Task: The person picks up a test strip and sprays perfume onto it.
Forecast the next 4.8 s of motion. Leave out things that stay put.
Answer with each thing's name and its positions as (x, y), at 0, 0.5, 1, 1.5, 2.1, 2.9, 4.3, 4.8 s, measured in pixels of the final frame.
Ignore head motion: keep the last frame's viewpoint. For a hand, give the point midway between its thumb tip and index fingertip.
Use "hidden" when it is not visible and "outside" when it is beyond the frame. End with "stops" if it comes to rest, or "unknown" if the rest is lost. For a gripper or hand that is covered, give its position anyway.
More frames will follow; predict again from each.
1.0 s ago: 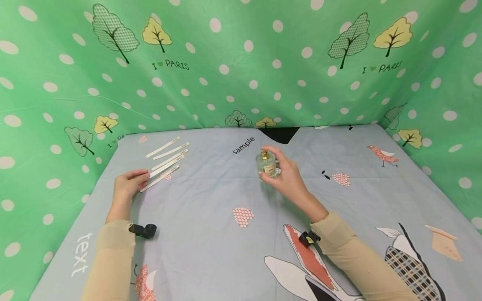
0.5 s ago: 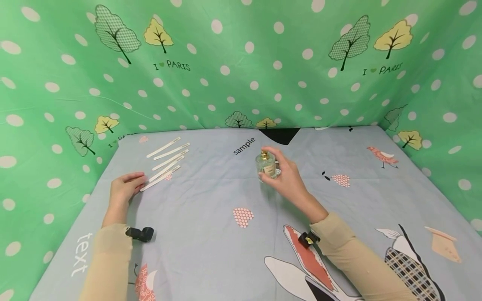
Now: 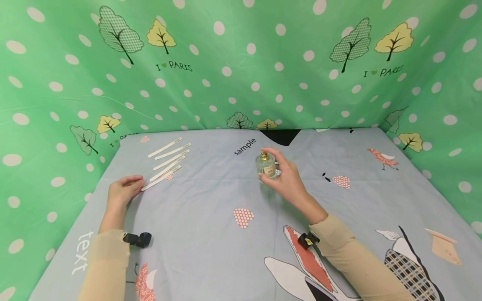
white paper test strip: (161, 178) (162, 178) (162, 177) (165, 173) (171, 165) (187, 153) (222, 157) (225, 159)
left hand: (140, 180) (142, 185) (144, 187) (145, 183) (150, 174) (165, 162) (200, 163) (203, 166)
right hand: (259, 162) (258, 163) (259, 163) (259, 163) (259, 163) (259, 163) (252, 163) (250, 165)

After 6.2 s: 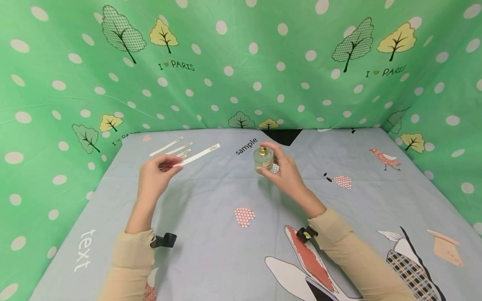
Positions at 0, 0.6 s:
white paper test strip: (197, 156) (184, 161)
left hand: (176, 163) (164, 169)

